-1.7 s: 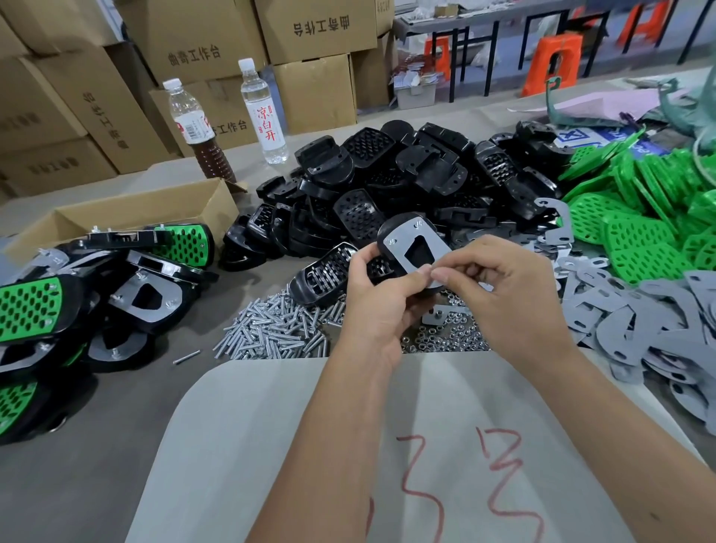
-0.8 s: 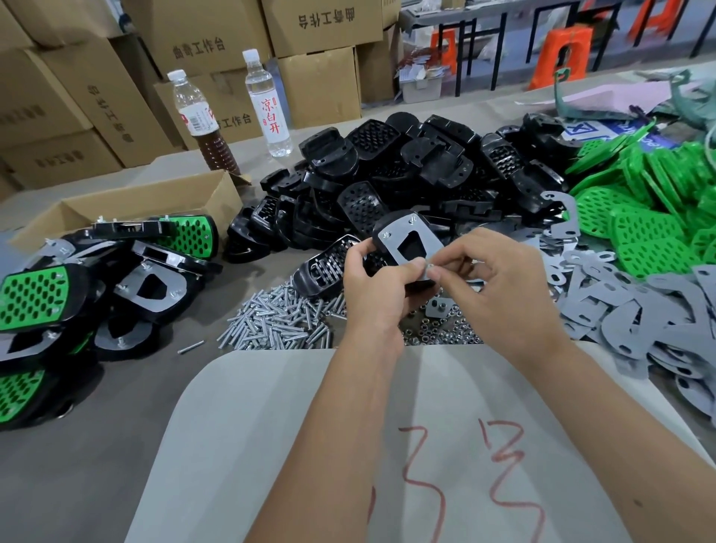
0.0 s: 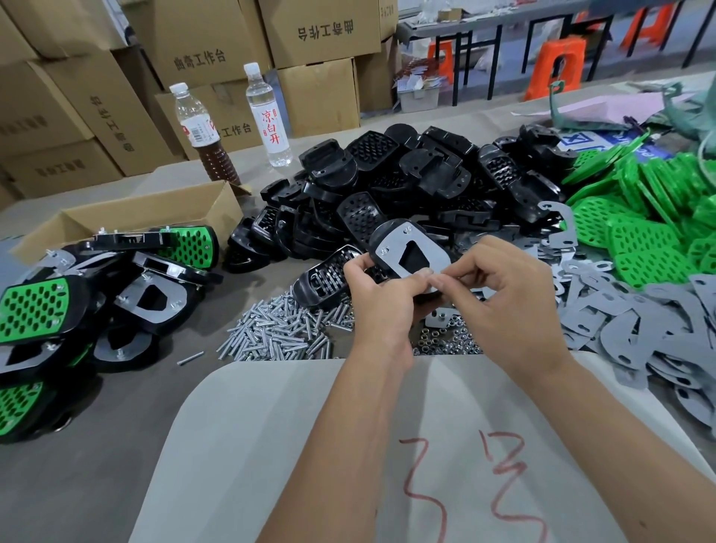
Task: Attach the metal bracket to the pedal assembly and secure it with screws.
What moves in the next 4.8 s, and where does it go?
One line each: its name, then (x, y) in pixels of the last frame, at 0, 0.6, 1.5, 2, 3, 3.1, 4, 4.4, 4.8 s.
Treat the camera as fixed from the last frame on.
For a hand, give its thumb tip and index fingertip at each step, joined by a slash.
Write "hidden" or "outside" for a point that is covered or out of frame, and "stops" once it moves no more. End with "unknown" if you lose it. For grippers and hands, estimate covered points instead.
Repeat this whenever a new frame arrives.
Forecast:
green and black pedal assembly with metal bracket: (409, 254) (411, 249) (399, 255) (404, 246) (419, 245) (420, 245) (420, 245) (436, 242) (433, 243)
left hand: (432, 281)/(394, 254) (429, 277)/(393, 247) (420, 273)/(381, 258) (425, 270)/(384, 246) (438, 266)/(399, 253) (446, 268)/(405, 250) (396, 227)/(409, 260) (398, 237)/(406, 251) (411, 243)/(407, 242)
right hand: (436, 276)/(447, 284) (436, 291)/(447, 287) (439, 270)/(430, 279) (440, 280)/(444, 286) (461, 258)/(475, 282) (464, 256)/(480, 283) (435, 283)/(436, 266) (471, 263)/(445, 258) (446, 284)/(445, 256)

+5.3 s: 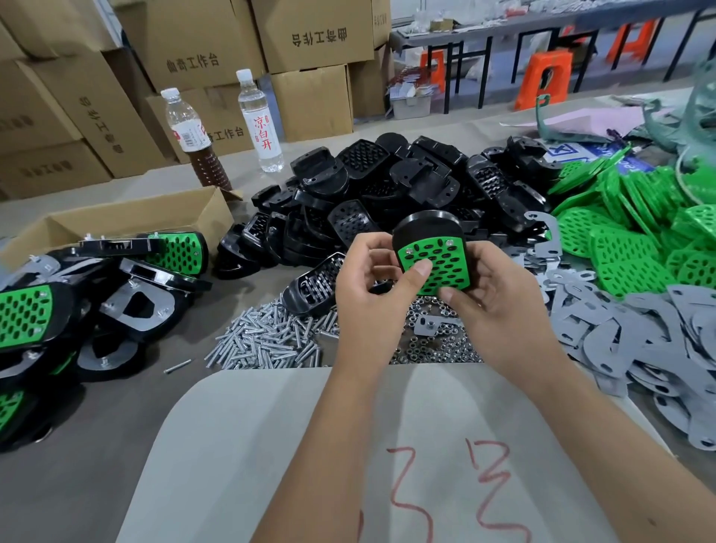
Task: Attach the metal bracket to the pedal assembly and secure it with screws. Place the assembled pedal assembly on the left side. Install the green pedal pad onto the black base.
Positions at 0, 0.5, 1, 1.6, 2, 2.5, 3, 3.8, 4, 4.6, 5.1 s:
green and black pedal assembly with metal bracket: (432, 254) (421, 258) (344, 270) (119, 269) (144, 283) (126, 256) stops
black plastic pedal base: (352, 221) (352, 221) (352, 221) (352, 221) (352, 221) (352, 221) (379, 200) (521, 271) (468, 281) (409, 260) (413, 271)
green perforated pedal pad: hidden hidden hidden hidden hidden hidden hidden (620, 265) (568, 199) (462, 266) (469, 256)
left hand: (426, 257)/(406, 245) (396, 255)/(390, 270) (294, 242)/(311, 258) (130, 265)/(142, 275) (175, 289)/(167, 296) (296, 265)/(293, 267) (343, 219)/(350, 237) (472, 222)/(486, 266) (439, 232)/(442, 259) (398, 261)/(398, 245) (370, 253)/(400, 254)
right hand: (436, 292)/(442, 256) (426, 296)/(428, 259) (352, 297)/(341, 257) (179, 294)/(127, 264) (298, 311)/(297, 268) (317, 269)/(329, 250) (353, 223)/(402, 185) (588, 240)/(637, 227) (577, 156)/(570, 178) (450, 276)/(455, 256) (463, 274)/(465, 253)

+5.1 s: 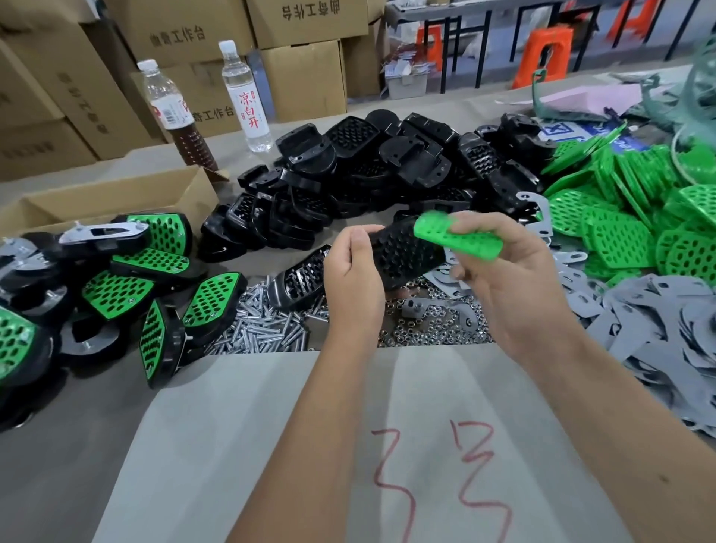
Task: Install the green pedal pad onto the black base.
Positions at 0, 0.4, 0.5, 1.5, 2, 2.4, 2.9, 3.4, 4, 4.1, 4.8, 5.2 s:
black plastic pedal base: (401, 252) (404, 260) (407, 263) (426, 262) (425, 255) (427, 249) (422, 252) (410, 253) (405, 266) (402, 265) (417, 268) (410, 265)
green perforated pedal pad: (456, 236) (457, 244) (441, 254) (437, 260) (432, 252) (433, 246) (430, 251) (418, 253) (416, 265) (412, 265) (427, 268) (419, 263)
left hand: (357, 234)/(387, 235) (354, 222)/(398, 237) (356, 222)/(402, 238) (424, 275)/(416, 239) (420, 274)/(408, 249) (434, 269)/(418, 251) (402, 237)/(416, 244) (366, 228)/(390, 256) (364, 231)/(390, 251) (357, 230)/(393, 254) (382, 225)/(410, 258) (373, 227)/(401, 250)
right hand: (451, 255)/(453, 233) (458, 240)/(460, 239) (438, 257)/(457, 231) (435, 261)/(460, 238) (431, 257)/(436, 246) (467, 223)/(439, 246) (454, 235)/(469, 241) (434, 252)/(458, 262) (422, 269)/(440, 266) (417, 270)/(437, 267) (430, 269)/(453, 270) (424, 265)/(444, 264)

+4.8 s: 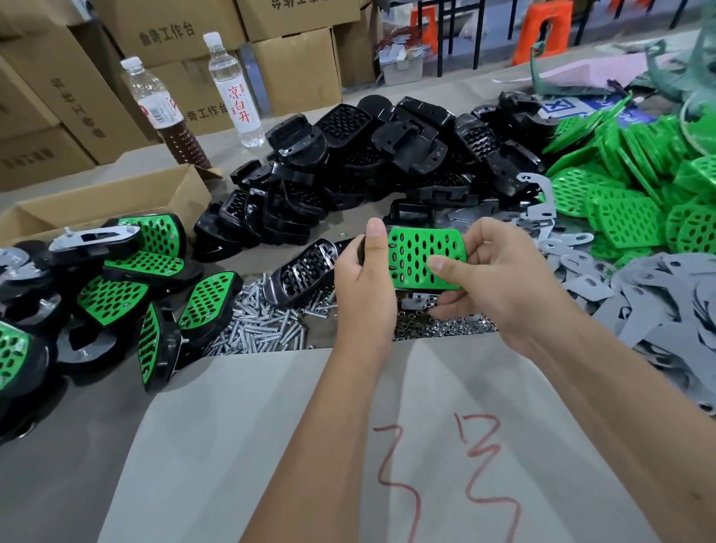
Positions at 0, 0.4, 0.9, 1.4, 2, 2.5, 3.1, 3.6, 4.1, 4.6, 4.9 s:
black plastic pedal base: (414, 259) (407, 255) (420, 250) (410, 252) (407, 251) (396, 247) (418, 247) (358, 203) (255, 236) (257, 237) (293, 233)
green perforated pedal pad: (425, 257) (417, 253) (430, 249) (421, 251) (417, 249) (406, 246) (429, 246) (365, 201) (260, 235) (264, 235) (301, 232)
left hand: (376, 215)/(406, 248) (367, 218)/(398, 240) (385, 222)/(411, 236) (404, 227)/(416, 236) (395, 232)/(406, 230) (380, 228)/(405, 230) (392, 253)/(403, 242) (336, 218)/(343, 205) (233, 231)/(242, 223) (235, 234)/(242, 229) (277, 230)/(280, 226)
right hand: (428, 258)/(452, 258) (422, 254)/(442, 252) (437, 251)/(460, 245) (425, 253)/(446, 249) (434, 253)/(433, 237) (433, 258)/(416, 233) (454, 239)/(443, 235) (395, 260)/(389, 244) (324, 237)/(347, 176) (330, 314)/(314, 310) (371, 271)/(349, 256)

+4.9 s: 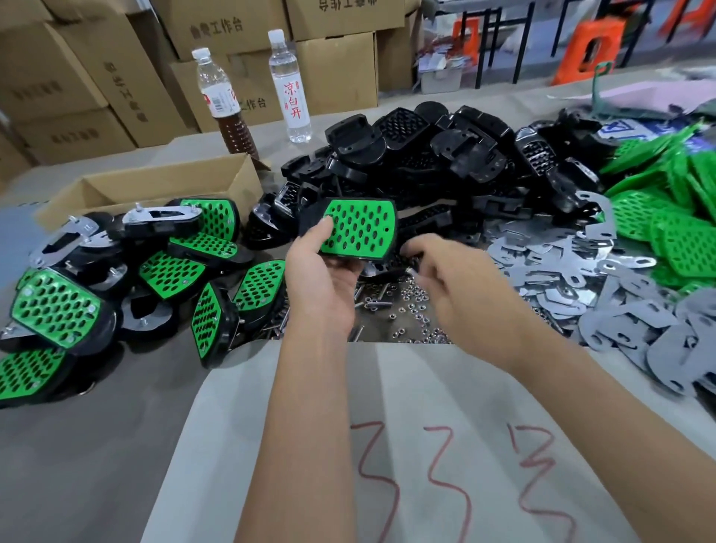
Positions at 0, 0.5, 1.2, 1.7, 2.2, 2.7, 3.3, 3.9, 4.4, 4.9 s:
black plastic pedal base: (350, 228) (449, 284) (457, 278) (461, 279) (457, 278) (464, 275) (472, 278) (477, 280) (451, 261) (330, 240)
green perforated pedal pad: (358, 228) (455, 294) (464, 289) (466, 290) (462, 289) (469, 286) (478, 290) (482, 291) (458, 269) (338, 244)
silver screw: (411, 272) (463, 254) (472, 252) (473, 255) (465, 251) hidden hidden hidden hidden hidden
left hand: (336, 224)/(338, 221) (440, 261)/(442, 253) (460, 256)/(461, 245) (460, 256)/(460, 248) (459, 254)/(457, 245) (463, 249)/(468, 236) (467, 252)/(467, 239) (474, 253)/(477, 243) (443, 234)/(442, 220) (313, 217)/(321, 224)
right hand: (425, 273)/(405, 257) (478, 248)/(471, 237) (489, 251)/(486, 257) (490, 255)/(485, 259) (485, 255)/(482, 260) (473, 242)/(465, 239) (479, 248)/(465, 234) (481, 246)/(466, 235) (476, 229)/(469, 216) (378, 300)/(374, 289)

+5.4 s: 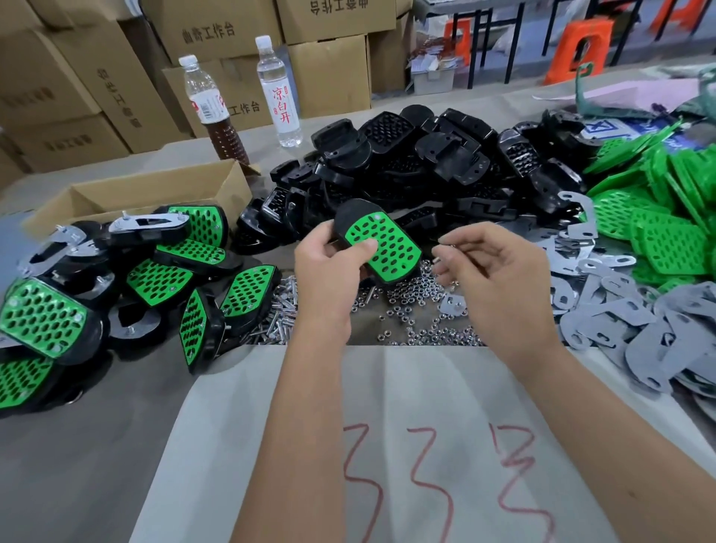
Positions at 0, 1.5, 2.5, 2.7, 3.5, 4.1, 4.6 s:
black plastic pedal base: (377, 242) (408, 238) (318, 231) (318, 232) (444, 280) (462, 274) (447, 268)
green perforated pedal pad: (383, 246) (415, 242) (325, 231) (323, 231) (447, 286) (467, 288) (450, 277)
silver screw: (435, 261) (435, 263) (324, 249) (324, 249) (453, 307) hidden hidden
left hand: (372, 248)/(369, 226) (408, 247)/(395, 239) (317, 239)/(310, 233) (313, 239)/(310, 234) (426, 277)/(425, 265) (459, 274)/(458, 239) (431, 252)/(433, 241)
right hand: (444, 252)/(439, 245) (440, 250)/(440, 257) (365, 286)/(371, 283) (366, 292)/(379, 292) (459, 241)/(460, 241) (446, 243)/(455, 256) (453, 234)/(431, 226)

